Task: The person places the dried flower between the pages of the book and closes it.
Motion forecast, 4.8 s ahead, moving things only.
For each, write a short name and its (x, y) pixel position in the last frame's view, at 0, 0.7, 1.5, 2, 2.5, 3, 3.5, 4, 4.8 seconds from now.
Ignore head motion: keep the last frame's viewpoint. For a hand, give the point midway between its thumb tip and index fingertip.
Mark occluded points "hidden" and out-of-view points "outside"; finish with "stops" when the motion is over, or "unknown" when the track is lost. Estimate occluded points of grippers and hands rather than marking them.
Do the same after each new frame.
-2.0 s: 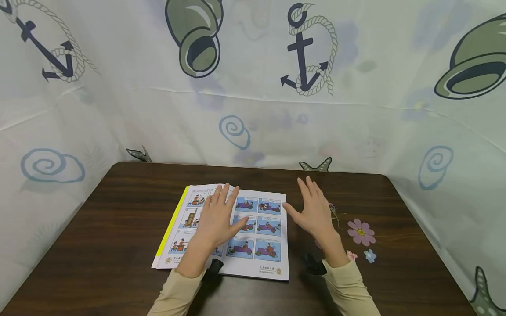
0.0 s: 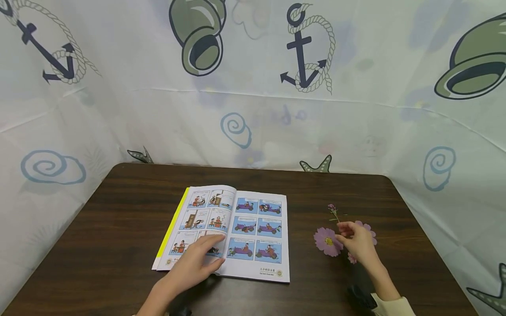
large pink pressed flower with broad overlapping petals: (328, 241) (328, 241) (328, 241) (327, 241) (327, 241) (328, 241) (327, 242) (326, 240) (320, 231)
left hand: (219, 248) (214, 255) (203, 251) stops
right hand: (331, 231) (329, 237) (328, 239) (328, 241) (327, 242) (327, 243) (327, 243) (327, 241) (320, 232)

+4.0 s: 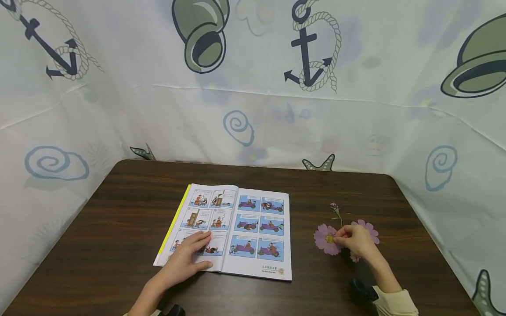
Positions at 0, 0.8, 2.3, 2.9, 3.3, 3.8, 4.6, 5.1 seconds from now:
large pink pressed flower with broad overlapping petals: (328, 239) (322, 230) (269, 217) (262, 225) stops
right hand: (329, 240) (323, 231) (269, 217) (261, 223) (261, 226) (262, 226) (265, 221) (263, 217)

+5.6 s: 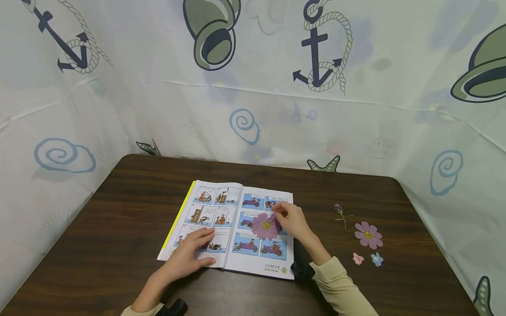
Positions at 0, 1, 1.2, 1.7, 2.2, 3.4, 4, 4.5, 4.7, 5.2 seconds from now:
left hand: (209, 247) (209, 247) (210, 245) (224, 238) (249, 246) (288, 276) (287, 275) (287, 273) (286, 272) (284, 268)
right hand: (267, 212) (267, 215) (269, 214) (281, 212) (300, 213) (339, 221) (349, 223) (355, 226) (358, 227) (368, 231)

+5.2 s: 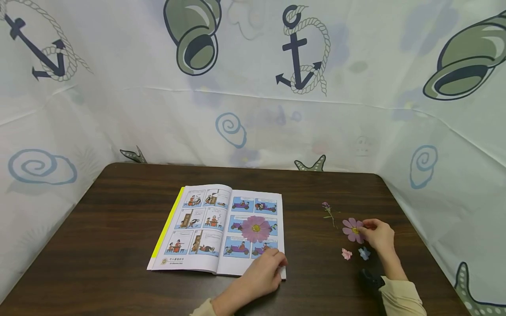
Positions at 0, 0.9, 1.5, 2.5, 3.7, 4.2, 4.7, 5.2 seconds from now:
large pink pressed flower with separated petals: (353, 230) (353, 229) (352, 230) (352, 221) (343, 216) (332, 212) (321, 208) (309, 206)
left hand: (276, 268) (272, 263) (261, 252) (204, 242) (168, 242) (161, 249) (159, 253) (160, 255)
right hand: (356, 226) (358, 235) (357, 235) (355, 226) (344, 220) (333, 216) (322, 212) (310, 208)

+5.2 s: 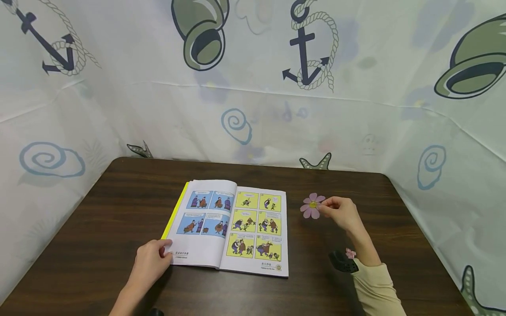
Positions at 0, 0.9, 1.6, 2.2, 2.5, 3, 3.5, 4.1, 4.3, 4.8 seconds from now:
large pink pressed flower with separated petals: (313, 205) (282, 210) (260, 217) (255, 223) stops
right hand: (314, 207) (283, 212) (260, 217) (255, 222) (255, 223) (256, 225) (259, 224) (258, 221) (258, 218) (264, 215)

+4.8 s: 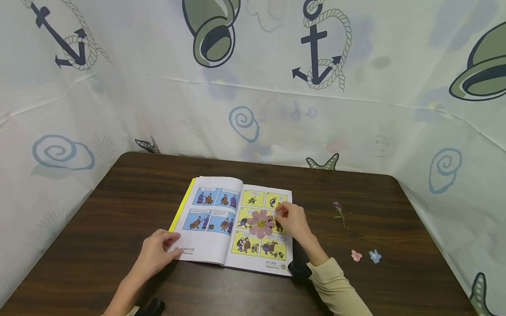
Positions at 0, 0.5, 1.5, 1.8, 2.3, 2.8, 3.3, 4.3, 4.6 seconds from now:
left hand: (174, 244) (192, 234) (247, 239) (261, 246) (278, 262) (285, 266) stops
right hand: (269, 214) (284, 212) (318, 215) (329, 218) (338, 221) stops

